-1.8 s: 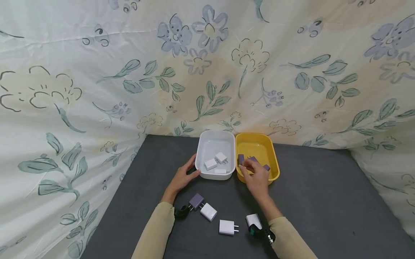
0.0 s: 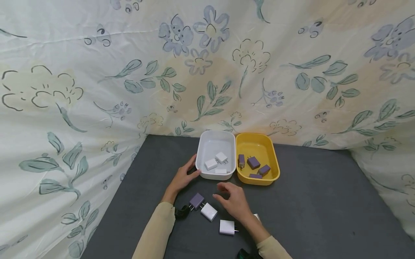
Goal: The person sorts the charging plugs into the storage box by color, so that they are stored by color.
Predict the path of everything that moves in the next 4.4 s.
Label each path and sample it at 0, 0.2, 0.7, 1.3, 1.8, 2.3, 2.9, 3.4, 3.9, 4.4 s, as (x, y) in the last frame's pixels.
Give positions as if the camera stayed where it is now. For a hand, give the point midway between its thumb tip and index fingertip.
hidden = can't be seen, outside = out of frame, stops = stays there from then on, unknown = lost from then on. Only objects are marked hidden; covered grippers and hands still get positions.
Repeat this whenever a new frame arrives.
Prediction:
white charging plug: (209, 212) (209, 212) (209, 212) (209, 210) (209, 211) (210, 211) (210, 209) (213, 200) (216, 190) (220, 180)
right hand: (217, 191) (213, 196) (210, 202) (208, 210) (209, 213) (210, 213) (211, 210) (214, 201) (219, 191) (223, 182)

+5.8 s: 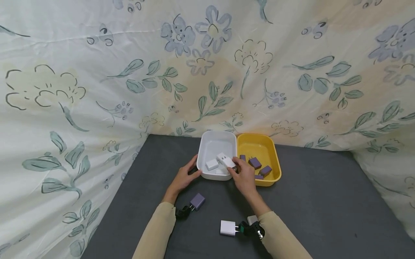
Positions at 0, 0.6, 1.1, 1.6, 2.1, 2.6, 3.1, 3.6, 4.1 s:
right hand: (231, 164) (229, 160) (229, 160) (231, 166) (230, 170) (225, 176) (217, 184) (204, 193) (198, 200)

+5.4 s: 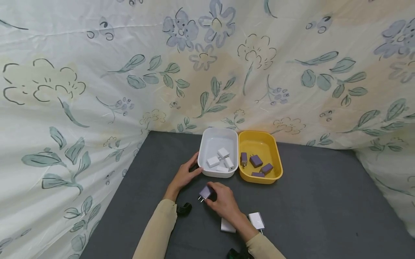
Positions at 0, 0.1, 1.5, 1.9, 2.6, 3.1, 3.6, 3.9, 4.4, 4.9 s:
purple charging plug: (206, 192) (208, 190) (222, 181) (226, 178) (239, 168) (245, 163) (251, 162) (251, 162) (252, 161) (248, 169)
right hand: (207, 193) (209, 191) (225, 182) (229, 180) (241, 169) (247, 164) (252, 162) stops

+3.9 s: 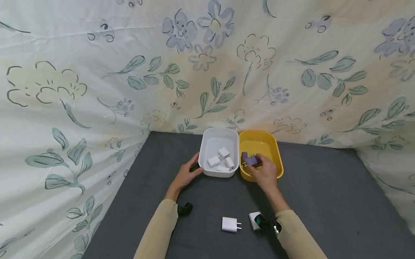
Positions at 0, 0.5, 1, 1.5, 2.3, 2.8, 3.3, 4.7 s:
right hand: (253, 161) (253, 162) (254, 161) (253, 162) (258, 166) (259, 174) (257, 184) (253, 204)

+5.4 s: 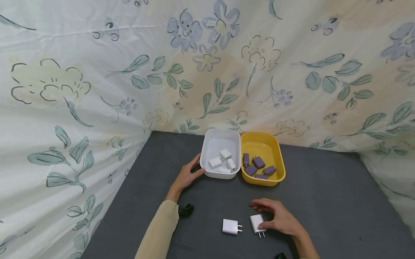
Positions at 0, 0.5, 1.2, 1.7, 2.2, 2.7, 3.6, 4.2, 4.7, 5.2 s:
white charging plug: (257, 223) (257, 223) (255, 212) (256, 209) (257, 204) (257, 201) (247, 191) (241, 183) (233, 176) (225, 171)
right hand: (256, 215) (256, 220) (255, 212) (257, 209) (258, 205) (258, 201) (249, 192) (243, 183) (235, 178) (228, 172)

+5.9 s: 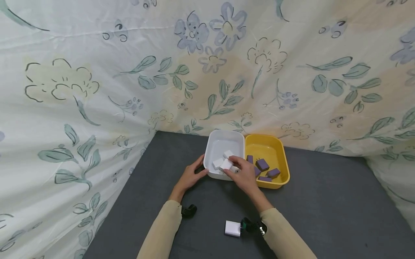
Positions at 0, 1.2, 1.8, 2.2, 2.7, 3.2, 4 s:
white charging plug: (226, 165) (218, 168) stops
right hand: (227, 165) (223, 154) (226, 158) (227, 162) (228, 168) (229, 173) (231, 184)

